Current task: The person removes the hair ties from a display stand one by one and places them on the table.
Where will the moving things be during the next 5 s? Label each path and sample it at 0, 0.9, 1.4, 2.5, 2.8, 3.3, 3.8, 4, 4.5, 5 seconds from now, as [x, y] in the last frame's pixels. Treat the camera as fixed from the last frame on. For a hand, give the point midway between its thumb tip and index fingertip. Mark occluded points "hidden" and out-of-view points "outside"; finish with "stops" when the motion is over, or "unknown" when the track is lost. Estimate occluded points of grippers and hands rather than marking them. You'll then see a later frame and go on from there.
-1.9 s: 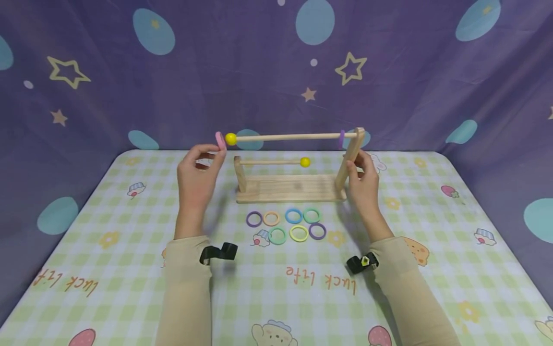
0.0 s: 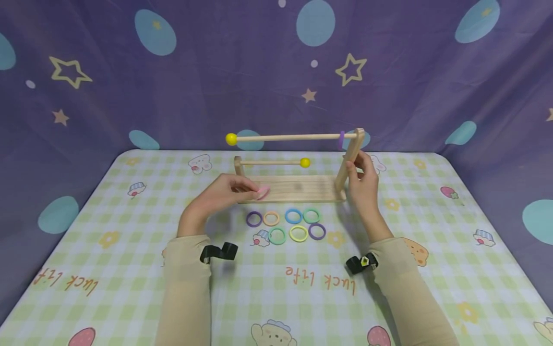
pink hair tie: [262, 193] [261, 220] [262, 227] [259, 235] [259, 235] [259, 235] [259, 235] [259, 235] [259, 235] hidden
left hand: [250, 193] [250, 219] [252, 227] [259, 207] [264, 199] [275, 190] [281, 183] [285, 182] [292, 177] [297, 173]

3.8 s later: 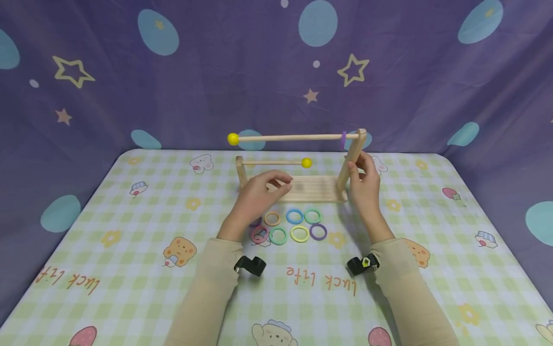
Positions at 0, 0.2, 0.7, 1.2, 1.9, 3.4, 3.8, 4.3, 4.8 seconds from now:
purple hair tie: [344, 139] [344, 139] [344, 139] [344, 139] [344, 139] [343, 138] [342, 139] [333, 140] [318, 140]
left hand: [283, 183] [287, 182] [293, 177] [299, 174] [314, 160] [334, 145] [331, 146] [322, 147] [308, 148]

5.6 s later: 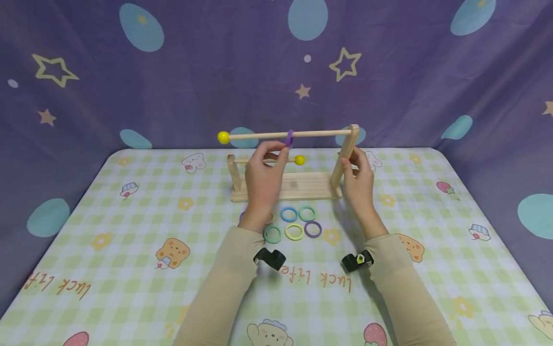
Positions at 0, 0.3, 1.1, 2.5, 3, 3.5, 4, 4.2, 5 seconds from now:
purple hair tie: [289, 138] [278, 138] [257, 138] [229, 137] [220, 137] [214, 139] [218, 147] [221, 153] [232, 178]
left hand: [277, 147] [268, 147] [248, 146] [217, 146] [210, 146] [204, 147] [205, 153] [208, 156] [218, 182]

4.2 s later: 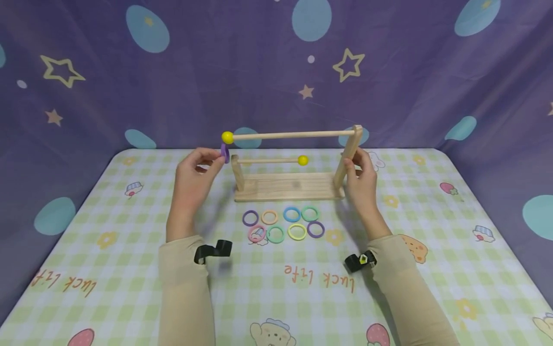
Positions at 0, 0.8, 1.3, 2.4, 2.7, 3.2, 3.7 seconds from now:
purple hair tie: [225, 153] [235, 178] [237, 193] [238, 210] [235, 214] stops
left hand: [212, 156] [221, 181] [225, 192] [226, 213] [226, 215] [233, 198] unknown

